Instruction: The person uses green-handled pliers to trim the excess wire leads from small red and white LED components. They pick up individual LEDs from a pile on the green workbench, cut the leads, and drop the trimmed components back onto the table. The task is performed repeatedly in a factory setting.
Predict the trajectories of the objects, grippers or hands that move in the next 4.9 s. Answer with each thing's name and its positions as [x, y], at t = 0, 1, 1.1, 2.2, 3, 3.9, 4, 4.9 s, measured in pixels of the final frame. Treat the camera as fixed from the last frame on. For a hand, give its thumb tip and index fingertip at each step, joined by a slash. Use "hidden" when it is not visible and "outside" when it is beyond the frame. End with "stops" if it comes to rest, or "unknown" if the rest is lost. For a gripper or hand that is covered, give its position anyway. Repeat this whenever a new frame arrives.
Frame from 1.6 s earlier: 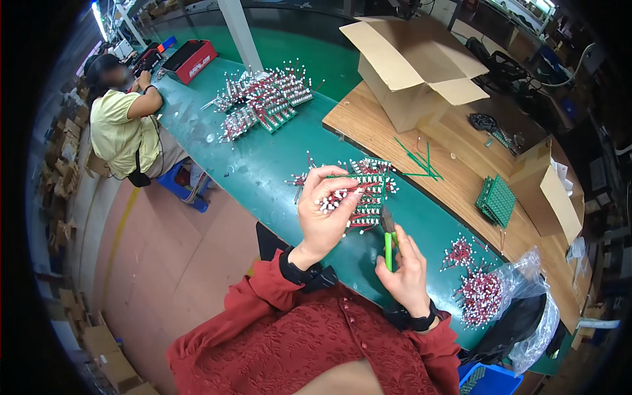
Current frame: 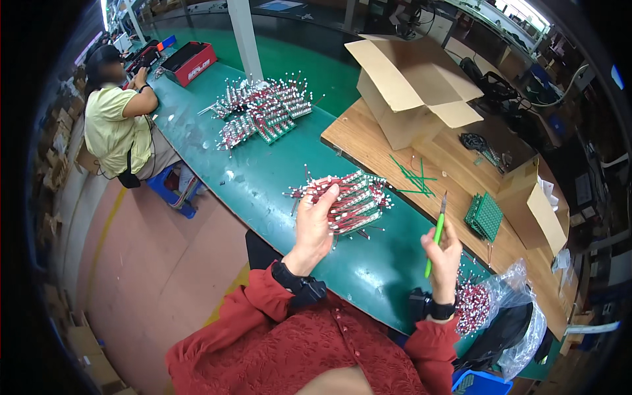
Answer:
green-handled pliers: [437, 231] [409, 225] [408, 223] [391, 241] [376, 258] [431, 216] [434, 212] [414, 251]
circuit board panel with red wires: [348, 205] [384, 259] [382, 258] [354, 228] [352, 228] [346, 228] [350, 229] [383, 253]
thin green board edge strip: hidden hidden hidden [364, 230] [363, 232] [433, 173] [436, 170] [431, 157]
left hand: [335, 188]/[338, 181] [370, 273]/[403, 233] [372, 273]/[400, 231] [364, 236]/[364, 221] [359, 240]/[365, 228] [353, 221]/[353, 220] [357, 223]/[357, 222] [380, 266]/[395, 245]
right hand: [420, 237]/[434, 217] [414, 230]/[396, 215] [415, 227]/[396, 213] [387, 254]/[377, 225] [365, 285]/[376, 244] [417, 232]/[426, 203] [422, 225]/[433, 199] [397, 265]/[412, 235]

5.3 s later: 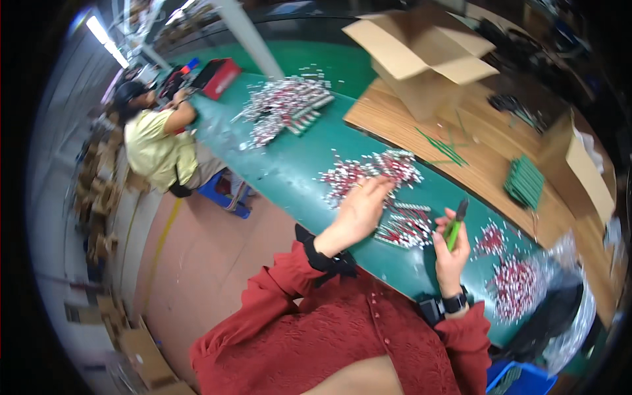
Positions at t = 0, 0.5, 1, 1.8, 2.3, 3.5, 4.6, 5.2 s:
green-handled pliers: [456, 225] [472, 209] [473, 209] [454, 217] [433, 220] [426, 228] [414, 223] [412, 222]
circuit board strip with red wires: hidden hidden hidden [389, 170] [398, 188] [390, 191] [377, 194] [365, 187]
left hand: [380, 206]/[394, 187] [389, 203]/[401, 194] [415, 213]/[422, 202] [396, 180]/[393, 168] [400, 191]/[405, 186] [402, 198]/[403, 193] [389, 199]/[388, 193] [376, 190]/[375, 184]
right hand: [436, 235]/[449, 210] [454, 224]/[461, 202] [456, 220]/[463, 201] [441, 244]/[447, 209] [430, 245]/[438, 211] [425, 255]/[415, 231] [412, 248]/[418, 213] [409, 251]/[402, 221]

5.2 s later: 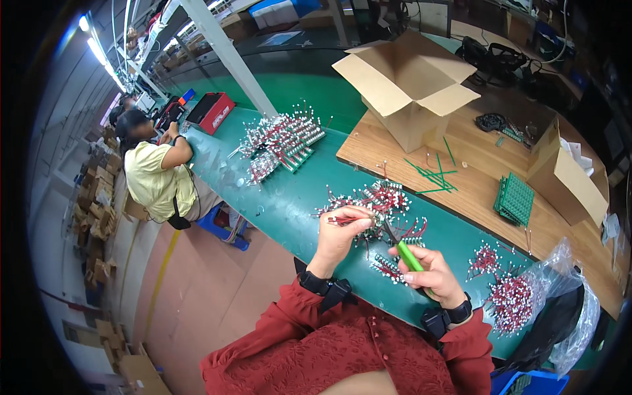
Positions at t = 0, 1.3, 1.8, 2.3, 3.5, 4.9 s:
green-handled pliers: [403, 250] [402, 248] [396, 234] [394, 239] [395, 241] [395, 250]
circuit board strip with red wires: [355, 220] [339, 213] [342, 216] [356, 215] stops
left hand: [366, 222]/[365, 216] [349, 212]/[345, 208] [351, 218]/[347, 210] [368, 219]/[366, 211] [370, 221]/[368, 216] [363, 224]/[364, 218]
right hand: [402, 277]/[393, 249] [398, 273]/[391, 245] [405, 257]/[411, 225] [397, 265]/[402, 232] [396, 267]/[401, 233] [395, 275]/[387, 250]

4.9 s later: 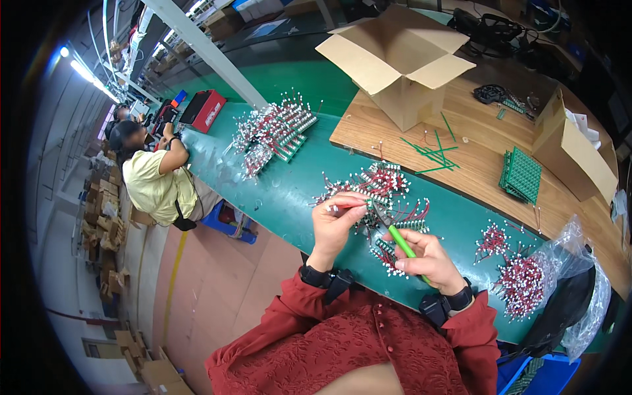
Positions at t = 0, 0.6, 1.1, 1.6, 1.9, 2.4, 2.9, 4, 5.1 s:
green-handled pliers: [397, 236] [393, 225] [394, 228] [395, 232] [397, 237] [394, 222] [396, 223] [398, 225] [393, 227]
left hand: [362, 210]/[361, 204] [358, 205]/[356, 198] [364, 209]/[362, 205] [361, 212]/[359, 207] [361, 208]/[358, 201] [354, 202]/[350, 194] [353, 216]/[347, 211] [368, 206]/[367, 200] [362, 201]/[362, 199]
right hand: [398, 263]/[388, 237] [393, 256]/[397, 217] [394, 256]/[397, 220] [395, 260]/[396, 225] [397, 264]/[387, 233] [396, 253]/[400, 215] [401, 247]/[410, 213] [396, 255]/[401, 218] [387, 256]/[394, 218]

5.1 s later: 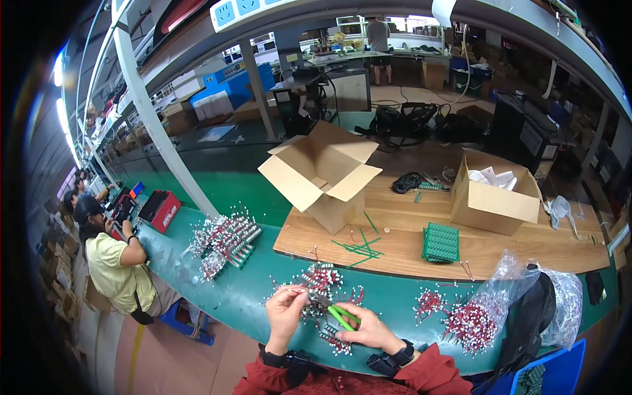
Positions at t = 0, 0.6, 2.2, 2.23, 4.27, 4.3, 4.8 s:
left hand: [305, 295]/[305, 294] [296, 295]/[295, 287] [289, 290]/[293, 282] [290, 290]/[293, 283] [305, 295]/[303, 288] [304, 295]/[302, 289] [302, 293]/[304, 301]
right hand: [335, 335]/[335, 306] [338, 334]/[339, 305] [347, 326]/[347, 296] [347, 326]/[346, 296] [338, 337]/[334, 309] stops

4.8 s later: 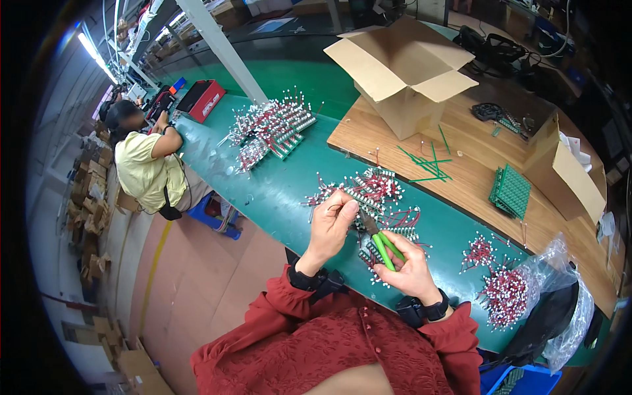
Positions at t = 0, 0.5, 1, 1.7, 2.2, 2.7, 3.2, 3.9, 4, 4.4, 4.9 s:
green-handled pliers: [379, 239] [388, 253] [405, 223] [475, 248] [471, 208] [481, 225] [450, 215] [443, 217] [442, 217] [427, 223] [387, 233]
circuit board strip with red wires: [347, 206] [340, 203] [334, 200] hidden hidden hidden hidden hidden hidden hidden hidden
circuit board strip with red wires: [400, 220] [400, 220] [400, 220] [400, 220] [400, 220] [400, 220] [400, 220] [394, 217] [387, 210] [374, 211] [336, 205]
left hand: [354, 202]/[353, 211] [336, 192]/[340, 204] [340, 199]/[342, 194] [328, 212]/[329, 194] [357, 235]/[362, 221] [352, 245]/[359, 234] [374, 247]/[382, 238] [386, 225]/[387, 216] [381, 217]/[382, 202] [371, 217]/[374, 199] [342, 210]/[334, 198]
right hand: [376, 266]/[380, 231] [381, 276]/[385, 235] [399, 249]/[409, 214] [473, 278]/[489, 246] [469, 238]/[486, 212] [461, 255]/[483, 225] [430, 238]/[449, 205] [425, 244]/[445, 208] [425, 247]/[444, 210] [418, 253]/[433, 214] [387, 263]/[394, 222]

